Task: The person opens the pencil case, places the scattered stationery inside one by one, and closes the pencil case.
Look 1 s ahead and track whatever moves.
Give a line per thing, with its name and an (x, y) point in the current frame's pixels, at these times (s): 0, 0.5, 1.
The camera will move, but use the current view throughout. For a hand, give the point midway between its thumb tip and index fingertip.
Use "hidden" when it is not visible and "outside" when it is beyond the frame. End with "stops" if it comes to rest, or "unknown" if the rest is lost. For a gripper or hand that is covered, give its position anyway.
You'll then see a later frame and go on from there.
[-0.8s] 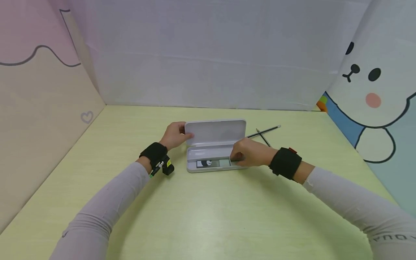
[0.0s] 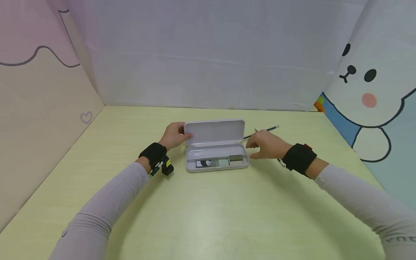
right hand: (248, 154) (265, 147) (269, 143)

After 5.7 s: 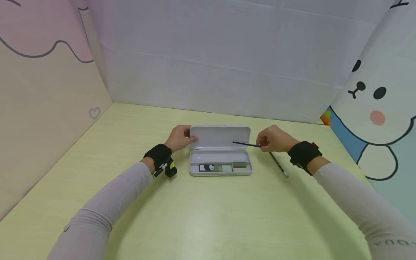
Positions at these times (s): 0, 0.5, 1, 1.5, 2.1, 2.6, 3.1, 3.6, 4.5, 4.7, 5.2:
black pencil: (256, 146) (247, 146) (241, 146) (234, 149) (224, 153) (219, 156) (218, 159) stops
right hand: (259, 147) (250, 147) (245, 148) (238, 150) (227, 153) (222, 156) (220, 159) (220, 160) (239, 153) (245, 149) (264, 144)

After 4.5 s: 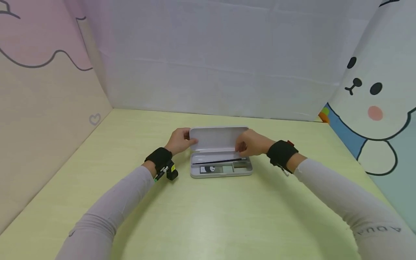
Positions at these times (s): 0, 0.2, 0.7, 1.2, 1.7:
black and silver pencil: (283, 170) (283, 170) (283, 170) (273, 155) (273, 156)
right hand: (238, 153) (244, 149) (263, 144) (268, 149) (270, 152)

